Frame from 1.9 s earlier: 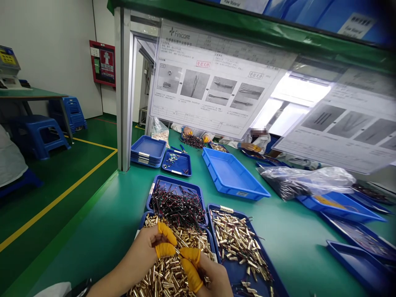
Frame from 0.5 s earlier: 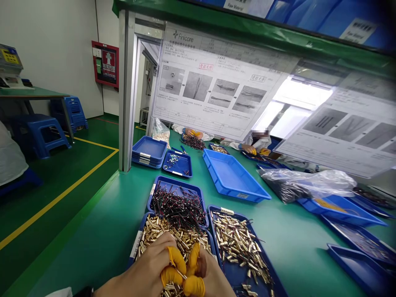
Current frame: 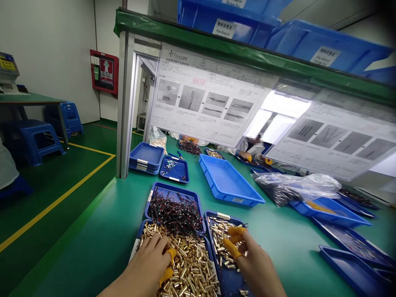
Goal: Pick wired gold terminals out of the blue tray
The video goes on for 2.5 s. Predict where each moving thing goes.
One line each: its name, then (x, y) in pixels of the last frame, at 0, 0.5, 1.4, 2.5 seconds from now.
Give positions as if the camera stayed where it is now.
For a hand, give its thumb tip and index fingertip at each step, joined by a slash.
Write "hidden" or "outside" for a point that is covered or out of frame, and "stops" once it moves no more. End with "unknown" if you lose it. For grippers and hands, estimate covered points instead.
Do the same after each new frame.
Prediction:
black and red wire: hidden (174, 217) (179, 257) (179, 256)
left hand: (155, 267)/(167, 272) (157, 272)/(165, 269) (173, 256)/(179, 259) (172, 253)/(176, 256)
right hand: (222, 238)/(224, 236) (183, 222)/(175, 220) unknown

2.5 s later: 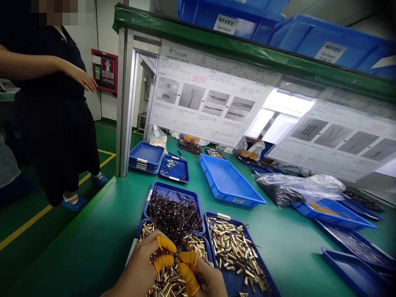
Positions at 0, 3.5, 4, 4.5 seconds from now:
left hand: (170, 254)/(174, 257) (158, 260)/(166, 245) (164, 258)/(169, 265) (146, 256)/(155, 266)

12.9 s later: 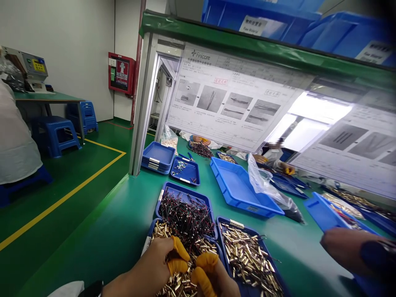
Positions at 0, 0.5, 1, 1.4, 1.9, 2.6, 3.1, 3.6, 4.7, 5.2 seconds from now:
gold terminal with dark wire: (191, 266) (188, 284) (246, 251) hidden hidden hidden hidden hidden hidden hidden
gold terminal with dark wire: hidden hidden hidden hidden hidden (189, 264) (189, 267) (189, 258) (189, 266) (188, 279)
left hand: (184, 267)/(188, 265) (184, 277)/(188, 289) (145, 246)/(164, 250) (150, 243)/(165, 250) (156, 243)/(174, 240) (184, 265)/(179, 271) (190, 267)/(183, 264) (174, 257)/(181, 259) (179, 268)/(187, 266) (178, 273)/(185, 283)

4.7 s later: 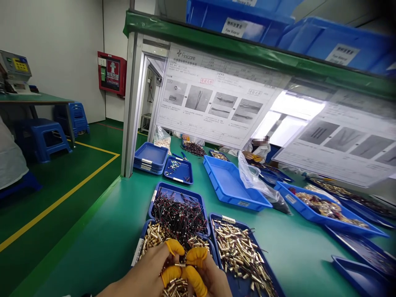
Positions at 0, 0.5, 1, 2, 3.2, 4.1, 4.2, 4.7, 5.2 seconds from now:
gold terminal with dark wire: (181, 265) (180, 278) (240, 242) hidden hidden hidden hidden hidden hidden
left hand: (172, 267)/(179, 265) (170, 273)/(176, 282) (182, 278)/(182, 283) (154, 268)/(178, 256) (159, 237)/(164, 241) (164, 252)/(169, 261) (164, 240)/(171, 234) (176, 251)/(172, 265) (164, 242)/(169, 246)

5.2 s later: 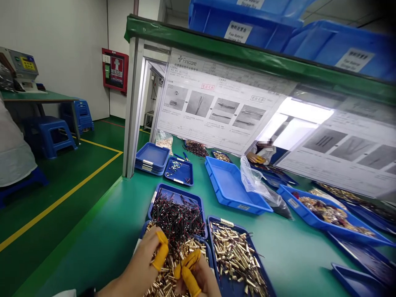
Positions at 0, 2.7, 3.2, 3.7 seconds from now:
gold terminal with dark wire: hidden (178, 262) (182, 261) (179, 281)
left hand: (161, 244)/(165, 249) (177, 261)/(178, 262) (172, 262)/(178, 265) (171, 271)/(174, 284)

